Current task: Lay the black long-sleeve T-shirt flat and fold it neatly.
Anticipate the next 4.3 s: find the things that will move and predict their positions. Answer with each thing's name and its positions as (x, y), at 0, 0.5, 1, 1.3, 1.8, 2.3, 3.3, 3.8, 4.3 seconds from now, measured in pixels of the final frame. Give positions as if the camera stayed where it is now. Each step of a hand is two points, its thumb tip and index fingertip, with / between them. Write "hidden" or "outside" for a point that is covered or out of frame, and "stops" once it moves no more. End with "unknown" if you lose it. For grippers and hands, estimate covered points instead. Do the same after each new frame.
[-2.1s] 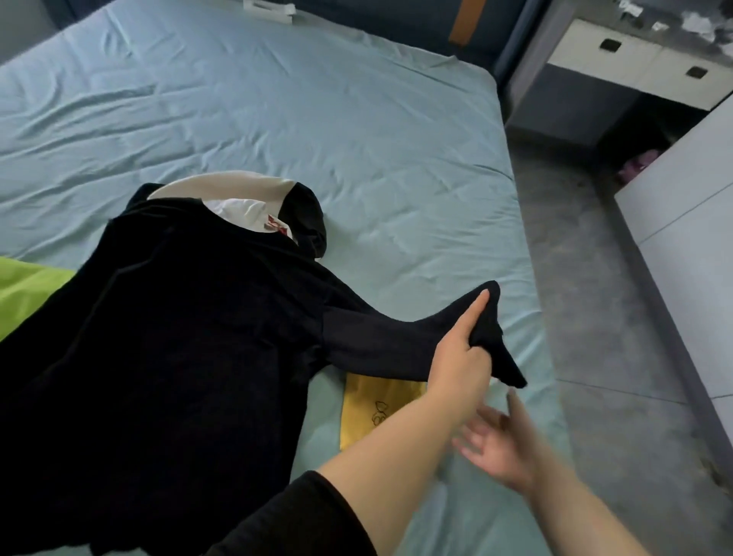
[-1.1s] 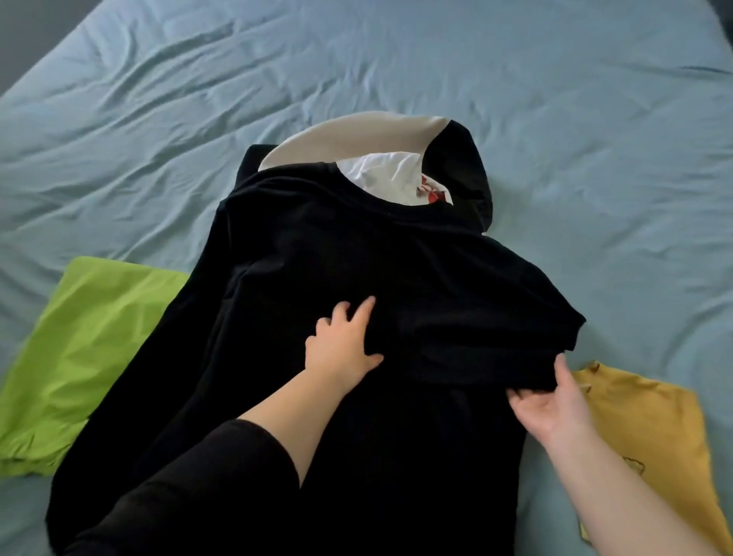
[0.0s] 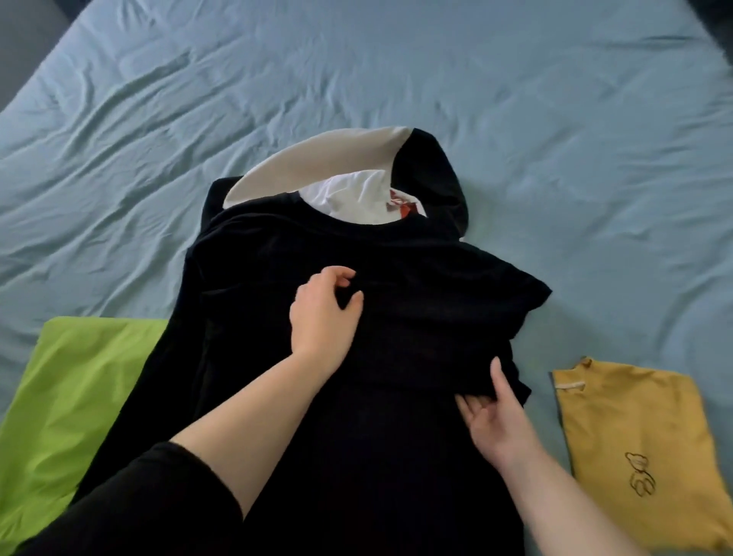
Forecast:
black long-sleeve T-shirt: (349, 401) (373, 361) (385, 396) (371, 422) (321, 446) (301, 425) outside outside outside
left hand: (360, 290)/(351, 269) (543, 284)/(530, 276) (473, 395)/(481, 345) (362, 394)/(346, 344) (122, 503)/(82, 471) (66, 528)/(56, 531) outside outside outside
right hand: (491, 357)/(475, 358) (509, 373)/(483, 373) (546, 387)/(535, 381) (446, 416)/(464, 371) (211, 546)/(223, 474) outside/(226, 492) outside outside outside

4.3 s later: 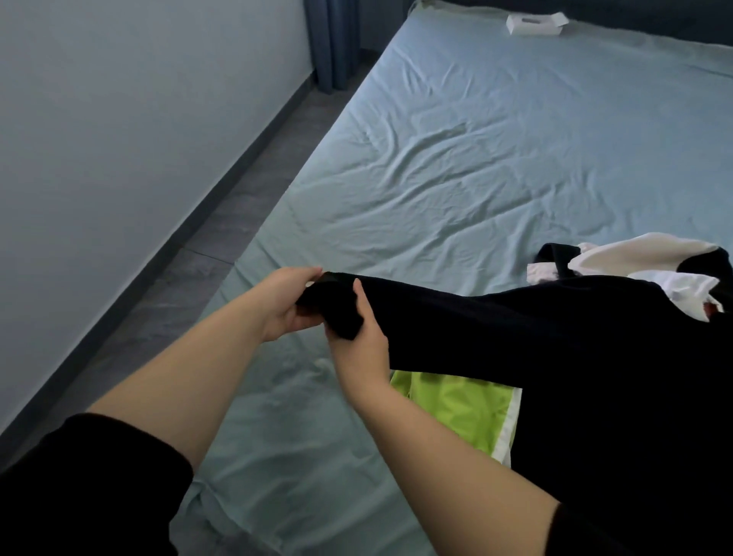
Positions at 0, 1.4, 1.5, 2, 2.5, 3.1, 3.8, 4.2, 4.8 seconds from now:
black long-sleeve T-shirt: (630, 424) (663, 455) (682, 462) (695, 457) (664, 449) (644, 430) (643, 424) (650, 445) (659, 464)
left hand: (324, 272)/(334, 280) (634, 427)/(651, 392) (670, 435)/(686, 399) (678, 441)/(664, 399) (645, 415)/(631, 385) (553, 404)/(535, 369) (515, 384)/(505, 377) (581, 406)/(579, 368) (624, 555)/(596, 497)
right hand: (323, 318)/(350, 282) outside/(732, 431) outside outside (703, 427)/(701, 406) (534, 335)/(541, 322) (598, 314)/(596, 306) (666, 419)/(680, 395) outside

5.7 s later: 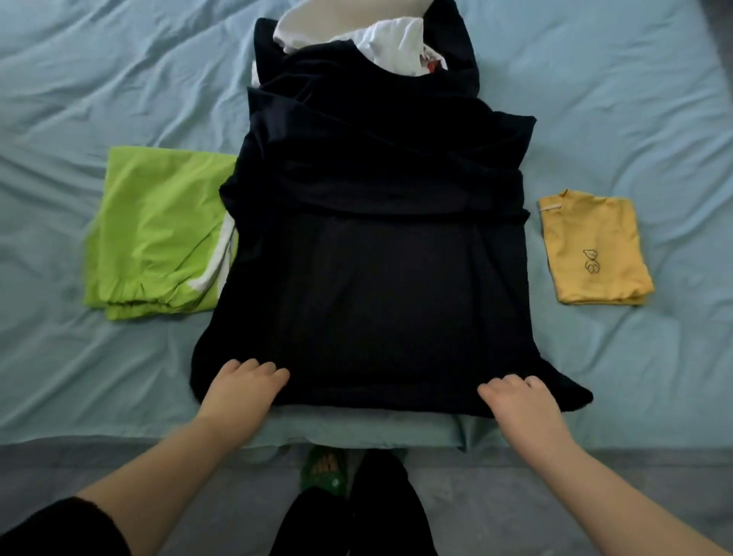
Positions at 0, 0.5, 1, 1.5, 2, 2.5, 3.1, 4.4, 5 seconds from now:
black long-sleeve T-shirt: (378, 241) (378, 261) (388, 264) (398, 265) (399, 260) (396, 258) (399, 257) (380, 258) (385, 258)
left hand: (262, 387)/(289, 370) (400, 441)/(416, 395) (502, 436)/(496, 414) (502, 489)/(508, 475) (483, 451)/(484, 436) (477, 435)/(469, 422) (278, 404)/(234, 395) (236, 431)/(230, 429) (354, 411)/(344, 420)
right hand: (514, 430)/(488, 408) (543, 401)/(536, 402) (509, 386)/(520, 404) (567, 361)/(557, 383) (545, 399)/(539, 414) (561, 406)/(560, 414) (371, 435)/(361, 405) (519, 416)/(529, 418) (505, 426)/(498, 428)

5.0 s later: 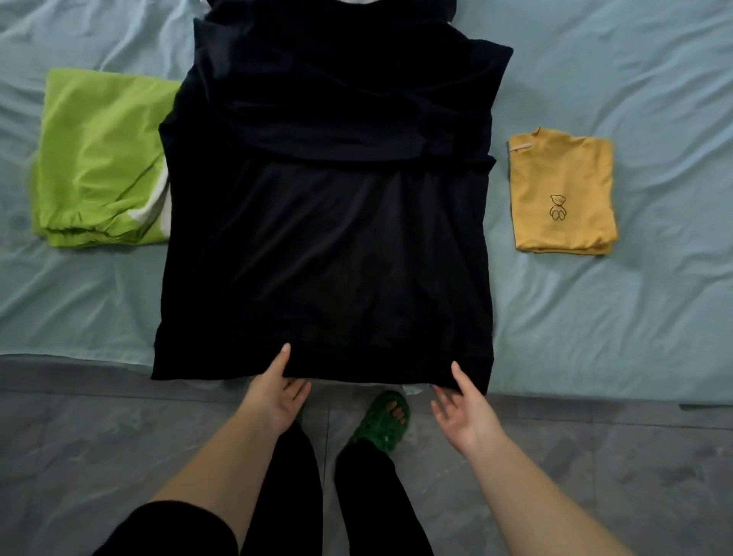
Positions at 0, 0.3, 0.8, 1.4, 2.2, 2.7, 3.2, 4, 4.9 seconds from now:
black long-sleeve T-shirt: (332, 195) (340, 168) (337, 151) (329, 110) (333, 89) (334, 85) (331, 89) (362, 222) (334, 222)
left hand: (292, 345)/(289, 355) (293, 269)/(295, 294) (258, 246)/(266, 212) (236, 98)/(226, 101) (302, 76)/(295, 16) (297, 150)/(281, 114) (228, 122)/(243, 134) (256, 266)/(257, 277) (204, 264)/(199, 273)
right hand: (443, 367)/(441, 370) (467, 297)/(463, 303) (412, 288)/(423, 251) (431, 103)/(440, 103) (376, 76)/(380, 41) (386, 156)/(387, 155) (436, 130)/(425, 146) (356, 299)/(365, 320) (220, 132)/(226, 134)

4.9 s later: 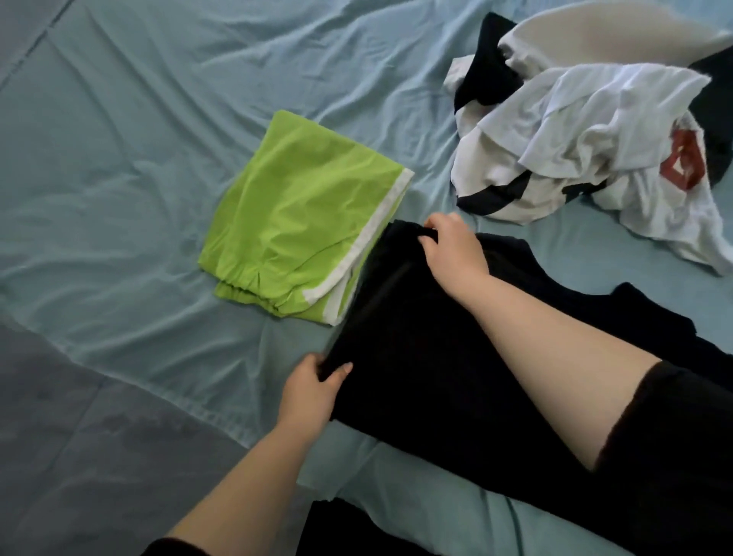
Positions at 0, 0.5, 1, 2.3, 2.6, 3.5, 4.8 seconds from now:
black long-sleeve T-shirt: (504, 373) (530, 364) (577, 386) (624, 418) (638, 426) (641, 426) (301, 216)
left hand: (351, 364)/(338, 366) (354, 360)/(346, 353) (447, 407)/(444, 374) (661, 462)/(635, 385) (648, 385)/(660, 344) (595, 412)/(586, 400) (225, 171)/(222, 163)
right hand: (422, 234)/(425, 235) (422, 333)/(446, 293) (406, 314)/(441, 293) outside (668, 434)/(692, 394) (700, 469)/(688, 464) (368, 204)/(368, 185)

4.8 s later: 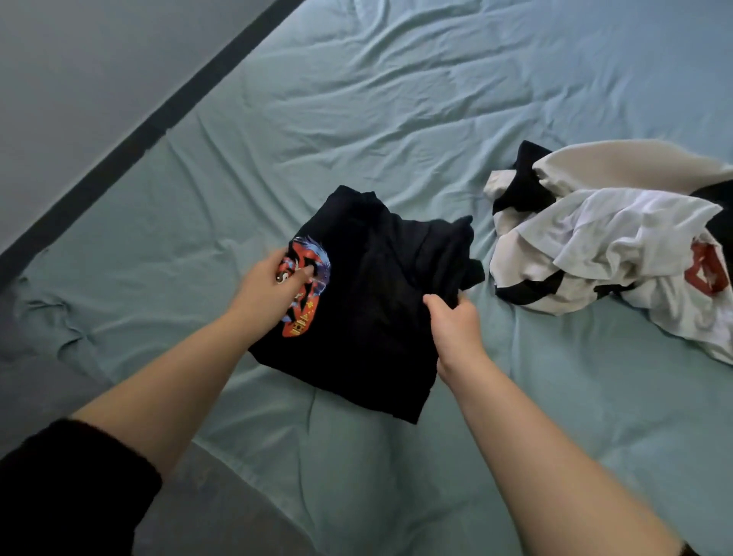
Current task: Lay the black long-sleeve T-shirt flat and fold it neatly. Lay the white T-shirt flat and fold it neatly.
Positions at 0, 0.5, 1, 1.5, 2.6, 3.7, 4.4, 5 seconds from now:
black long-sleeve T-shirt: (366, 304) (364, 291) (352, 293) stops
white T-shirt with red print: (641, 250) (641, 250) (641, 250) (612, 241) (609, 407) (593, 478) (599, 545) (619, 544)
left hand: (312, 267)/(311, 261) (311, 302)/(287, 263) (479, 347)/(464, 287) (551, 383)/(491, 318) (541, 464)/(542, 478) outside (653, 499)/(637, 490) (600, 433)/(582, 426)
right hand: (426, 299)/(425, 282) (403, 327)/(428, 294) (496, 340)/(493, 336) (640, 241)/(628, 240) (611, 487)/(615, 483) outside/(676, 502) (687, 529)/(699, 474) outside

